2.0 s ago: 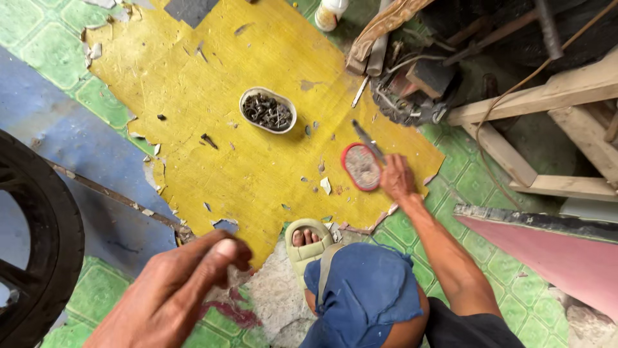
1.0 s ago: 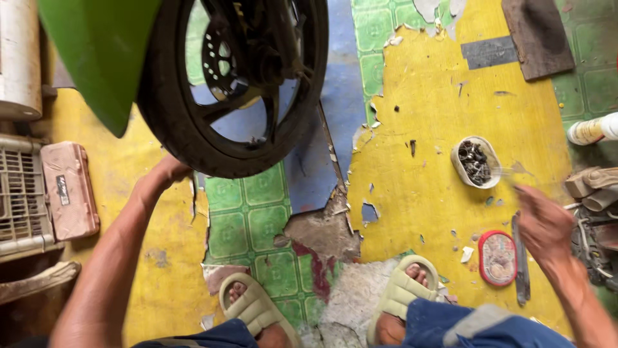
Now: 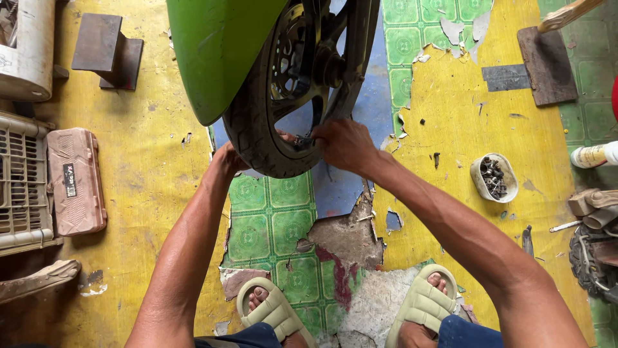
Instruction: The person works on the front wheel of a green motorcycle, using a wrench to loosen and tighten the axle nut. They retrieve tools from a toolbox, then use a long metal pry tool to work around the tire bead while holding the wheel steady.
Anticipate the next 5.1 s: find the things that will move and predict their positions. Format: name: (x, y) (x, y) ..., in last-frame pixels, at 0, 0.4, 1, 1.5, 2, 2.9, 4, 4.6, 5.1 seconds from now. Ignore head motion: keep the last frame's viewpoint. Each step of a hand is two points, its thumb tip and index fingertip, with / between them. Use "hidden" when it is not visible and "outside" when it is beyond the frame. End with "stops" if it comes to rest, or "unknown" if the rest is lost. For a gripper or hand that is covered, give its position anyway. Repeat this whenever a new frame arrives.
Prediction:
small metal wrench: (307, 141) (306, 142) (305, 144) (307, 142) (308, 137) (311, 129) (312, 125) (321, 128) (321, 128)
left hand: (279, 128)/(296, 131) (278, 128)/(295, 130) (276, 126)/(294, 130) (275, 124)/(290, 130) (277, 122)/(291, 122) (281, 124)/(290, 116) (287, 124)/(298, 124) (272, 111)/(288, 112) (268, 104)/(287, 107)
right hand: (322, 139)/(315, 139) (303, 140)/(304, 134) (316, 143)/(308, 141) (326, 144)/(311, 141) (288, 143)/(304, 138) (302, 137)/(311, 129) (297, 139)/(315, 134) (306, 134)/(317, 126) (308, 134)/(314, 122)

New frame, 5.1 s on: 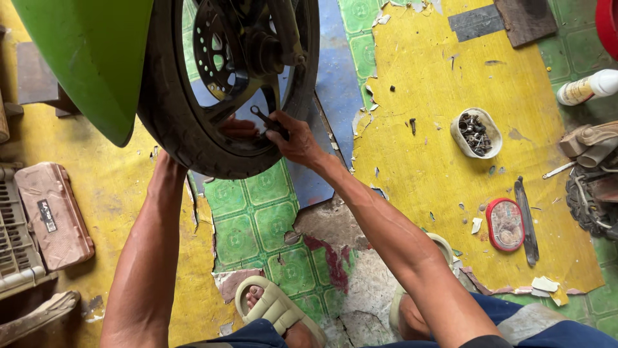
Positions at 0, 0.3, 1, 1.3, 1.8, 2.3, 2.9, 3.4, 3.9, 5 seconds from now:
small metal wrench: (268, 121) (265, 120) (260, 123) (268, 124) (255, 122) (249, 122) (247, 123) (247, 123) (248, 124) hidden
left hand: (206, 106)/(232, 104) (209, 106)/(234, 106) (188, 100)/(210, 96) (193, 103)/(210, 99) (213, 113)/(225, 109) (218, 117)/(227, 114) (213, 115)/(225, 114) (219, 116)/(222, 113) (214, 118)/(229, 117) (184, 137)/(186, 118)
right hand: (256, 130)/(260, 116) (254, 131)/(266, 120) (253, 129)/(268, 121) (259, 126)/(268, 124) (258, 130)/(268, 125) (261, 127)/(261, 122) (261, 130)/(263, 128) (253, 131)/(263, 127) (265, 135)/(260, 127) (359, 122)/(373, 100)

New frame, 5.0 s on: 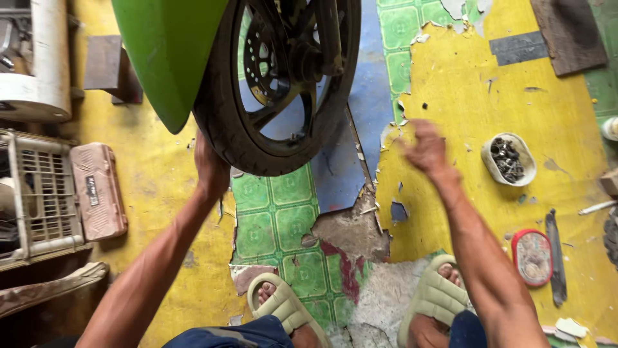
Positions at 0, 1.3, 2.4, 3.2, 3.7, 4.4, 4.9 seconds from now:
black motorcycle front wheel: (276, 79) (278, 85) (275, 88) (275, 86) (273, 88) (271, 91) (268, 88)
left hand: (226, 131)/(228, 115) (267, 153)/(230, 122) (271, 156)/(238, 131) (250, 133)/(224, 113) (256, 152)/(243, 138) (278, 155)/(263, 140) (256, 150)/(247, 143)
right hand: (388, 135)/(405, 115) (293, 152)/(302, 124) (298, 147)/(310, 129) (271, 158)/(281, 117) (273, 172)/(262, 145) (299, 164)/(297, 124) (273, 163)/(264, 144)

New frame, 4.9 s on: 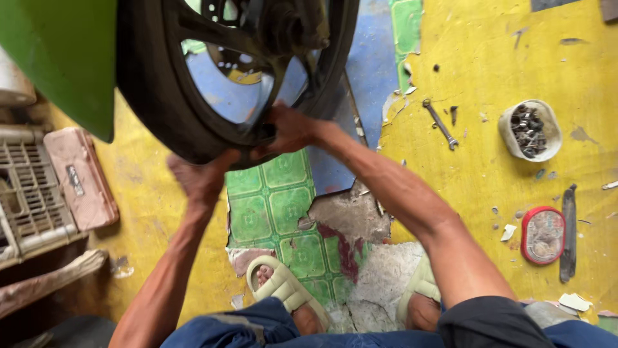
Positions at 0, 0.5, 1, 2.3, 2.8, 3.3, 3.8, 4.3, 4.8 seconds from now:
black motorcycle front wheel: (238, 70) (247, 65) (244, 32) (254, 37) (254, 37) hidden hidden hidden hidden
left hand: (232, 145)/(221, 137) (259, 157)/(230, 135) (220, 142)/(162, 112) outside/(100, 328) unknown
right hand: (254, 159)/(244, 133) (286, 150)/(287, 110) (244, 166)/(245, 141) outside unknown

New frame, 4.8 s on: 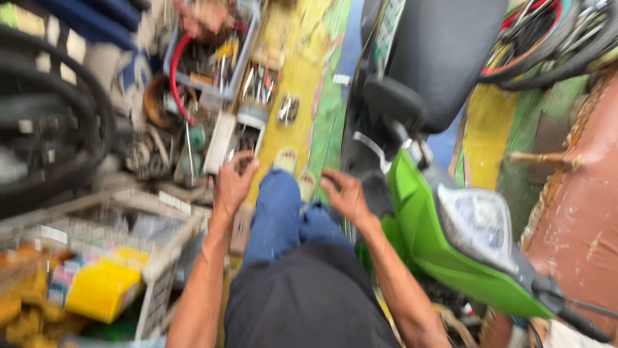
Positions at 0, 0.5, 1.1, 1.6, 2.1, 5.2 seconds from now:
left hand: (257, 163)/(252, 155) (306, 114)/(300, 107) outside outside outside outside
right hand: (322, 181)/(323, 171) (327, 170)/(328, 157) (268, 72)/(269, 59) outside outside outside

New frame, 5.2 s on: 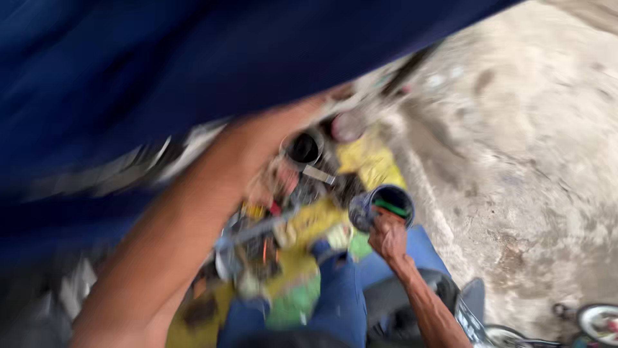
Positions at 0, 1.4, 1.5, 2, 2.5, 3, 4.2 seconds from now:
blue can with brushes: (384, 209) outside outside outside outside outside outside
left hand: (332, 71)/(365, 35) outside outside outside outside outside outside
right hand: (373, 228)/(375, 219) outside outside outside outside outside outside

